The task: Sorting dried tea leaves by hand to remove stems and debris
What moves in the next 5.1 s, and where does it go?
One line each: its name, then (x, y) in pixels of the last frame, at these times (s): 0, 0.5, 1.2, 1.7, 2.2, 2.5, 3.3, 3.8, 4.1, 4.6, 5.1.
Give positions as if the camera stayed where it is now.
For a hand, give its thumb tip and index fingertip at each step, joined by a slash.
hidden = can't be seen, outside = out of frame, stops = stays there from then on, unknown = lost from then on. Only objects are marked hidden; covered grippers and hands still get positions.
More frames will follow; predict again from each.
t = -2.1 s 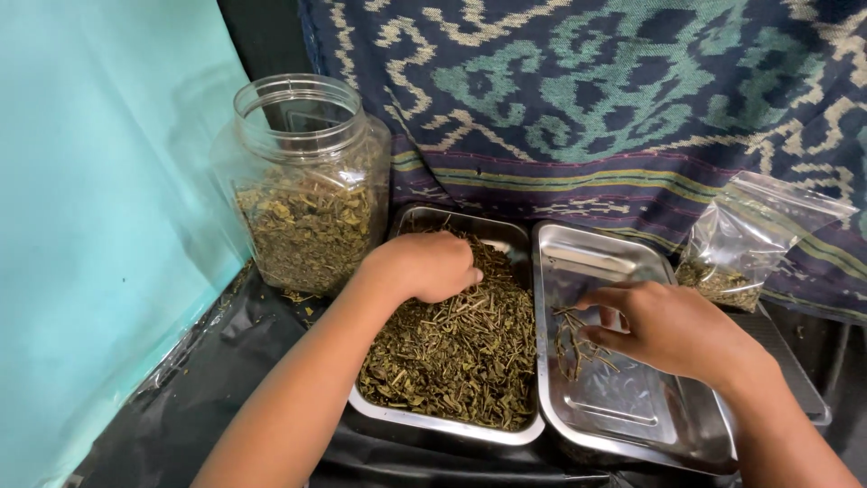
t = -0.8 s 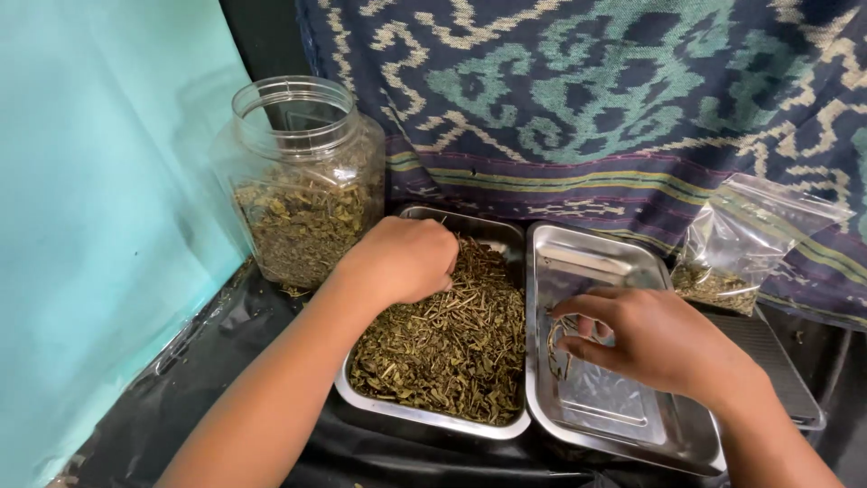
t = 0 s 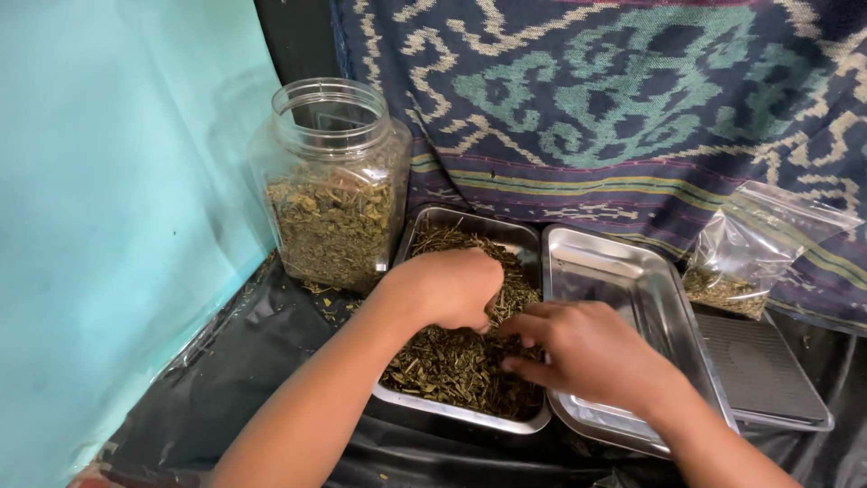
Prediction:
left hand: (480, 331)/(461, 325) (469, 297)/(444, 281) (478, 295)/(444, 290) (525, 326)/(493, 315) (454, 273)/(448, 290) (465, 295)/(465, 289) (505, 305)/(482, 305) (519, 301)/(504, 306) (518, 296)/(509, 301) (521, 293)/(510, 297) (520, 294)/(499, 299)
right hand: (505, 366)/(503, 336) (473, 375)/(476, 361) (539, 320)/(532, 318) (539, 313)/(526, 317) (540, 319)/(520, 287) (541, 322)/(527, 293) (533, 327)/(524, 292) (532, 320)/(534, 313) (536, 310)/(530, 307) (541, 312)/(535, 308) (549, 301)/(549, 312)

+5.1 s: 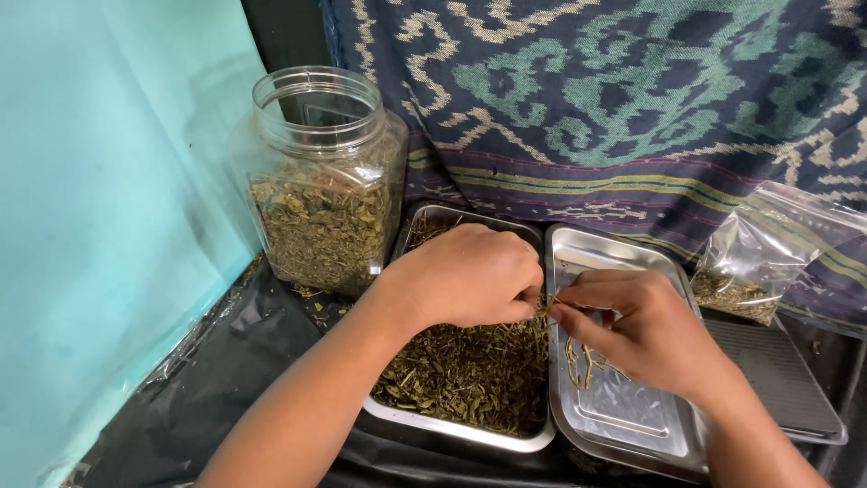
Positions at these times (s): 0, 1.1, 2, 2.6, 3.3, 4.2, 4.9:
thin pale tea stem: hidden hidden hidden (539, 294) (587, 294) hidden hidden
left hand: (524, 303)/(502, 307) (447, 266)/(459, 262) (436, 251)/(442, 269) (532, 300)/(535, 301) (503, 291)/(515, 292) (533, 270)/(549, 276) (521, 284)/(540, 272)
right hand: (556, 312)/(556, 323) (610, 308)/(602, 292) (598, 316)/(592, 289) (572, 326)/(562, 298) (603, 311)/(601, 306) (584, 328)/(583, 299) (597, 311)/(598, 312)

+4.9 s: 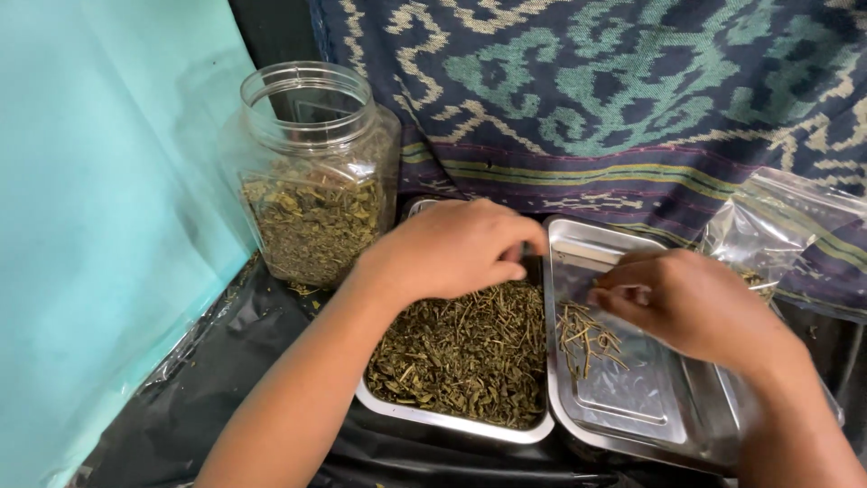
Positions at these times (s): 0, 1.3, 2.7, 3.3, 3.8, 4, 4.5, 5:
left hand: (517, 277)/(536, 264) (444, 283)/(434, 272) (472, 265)/(448, 278) (489, 254)/(459, 269) (421, 100)/(424, 101) (341, 93)/(344, 92) (443, 154)/(442, 167) (438, 276)/(435, 287)
right hand: (595, 302)/(596, 303) (536, 289)/(530, 280) (516, 291)/(512, 283) (540, 298)/(543, 289) (580, 287)/(579, 280) (540, 287)/(534, 270) (470, 278)/(466, 241) (484, 273)/(494, 271)

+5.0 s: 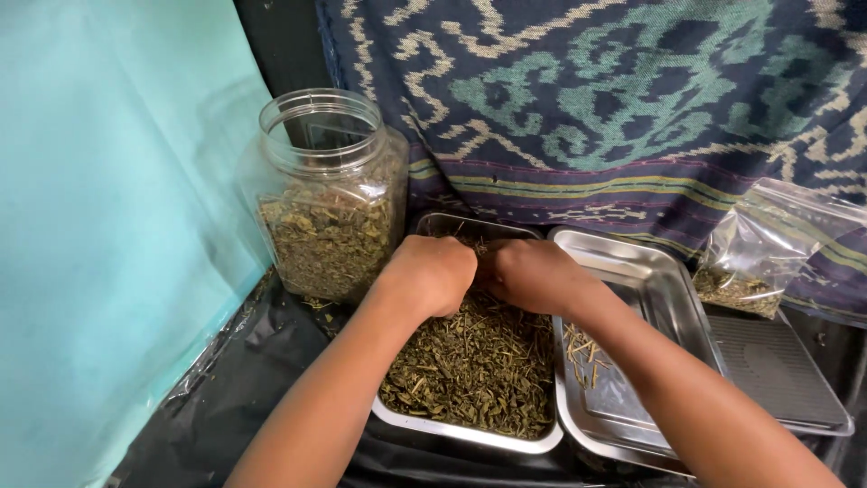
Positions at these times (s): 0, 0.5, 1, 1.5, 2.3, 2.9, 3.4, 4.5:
left hand: (446, 288)/(443, 299) (452, 291)/(446, 297) (452, 155)/(447, 150) (338, 116)/(314, 103) (457, 314)/(454, 305) (462, 300)/(455, 311) (464, 326)/(452, 311) (483, 219)/(483, 214)
right hand: (491, 284)/(501, 282) (548, 277)/(551, 274) (568, 302)/(557, 297) (533, 309)/(527, 308) (495, 266)/(495, 254) (513, 260)/(507, 254) (622, 317)/(613, 314) (608, 324)/(601, 302)

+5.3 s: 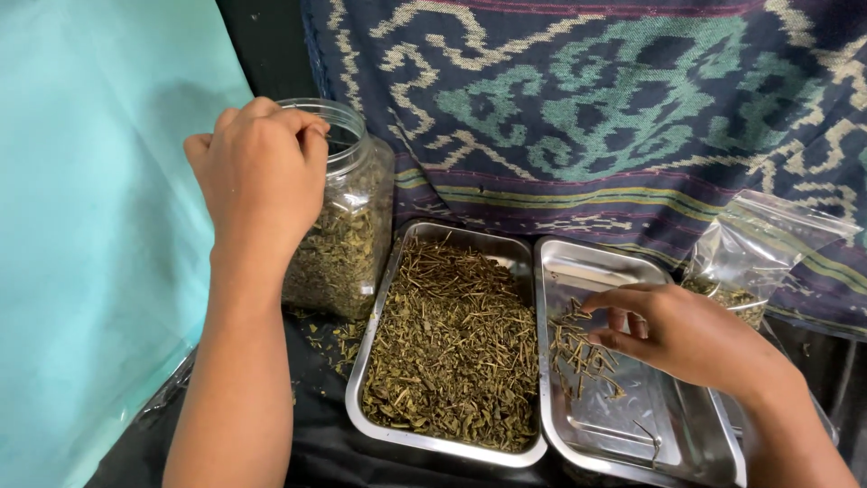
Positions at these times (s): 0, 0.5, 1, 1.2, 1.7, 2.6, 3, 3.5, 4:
left hand: (307, 128)/(324, 134) (322, 131)/(322, 139) (395, 148)/(396, 136) (468, 317)/(475, 294) (431, 304)/(436, 322) (426, 311)/(427, 307) (424, 295)/(425, 305) (426, 285)/(418, 306) (422, 341)/(417, 299)
right hand: (596, 339)/(585, 312) (593, 341)/(585, 317) (546, 375)/(538, 348) (533, 368)/(525, 331) (527, 365)/(522, 355) (550, 350)/(547, 345) (551, 343)/(529, 326) (619, 325)/(588, 296) (614, 332)/(591, 309)

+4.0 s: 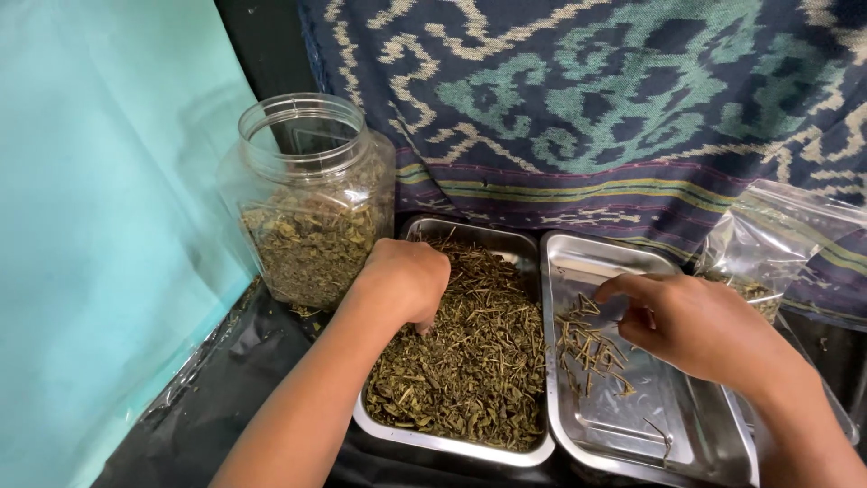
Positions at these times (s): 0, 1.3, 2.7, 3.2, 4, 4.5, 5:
left hand: (426, 336)/(421, 294) (321, 121)/(316, 116) (445, 349)/(431, 314) (436, 311)/(434, 313) (440, 292)/(436, 309) (435, 323)/(428, 320) (434, 346)/(428, 323)
right hand: (624, 326)/(600, 303) (514, 354)/(510, 334) (610, 325)/(618, 336) (610, 325)/(606, 326) (600, 335)/(597, 322) stops

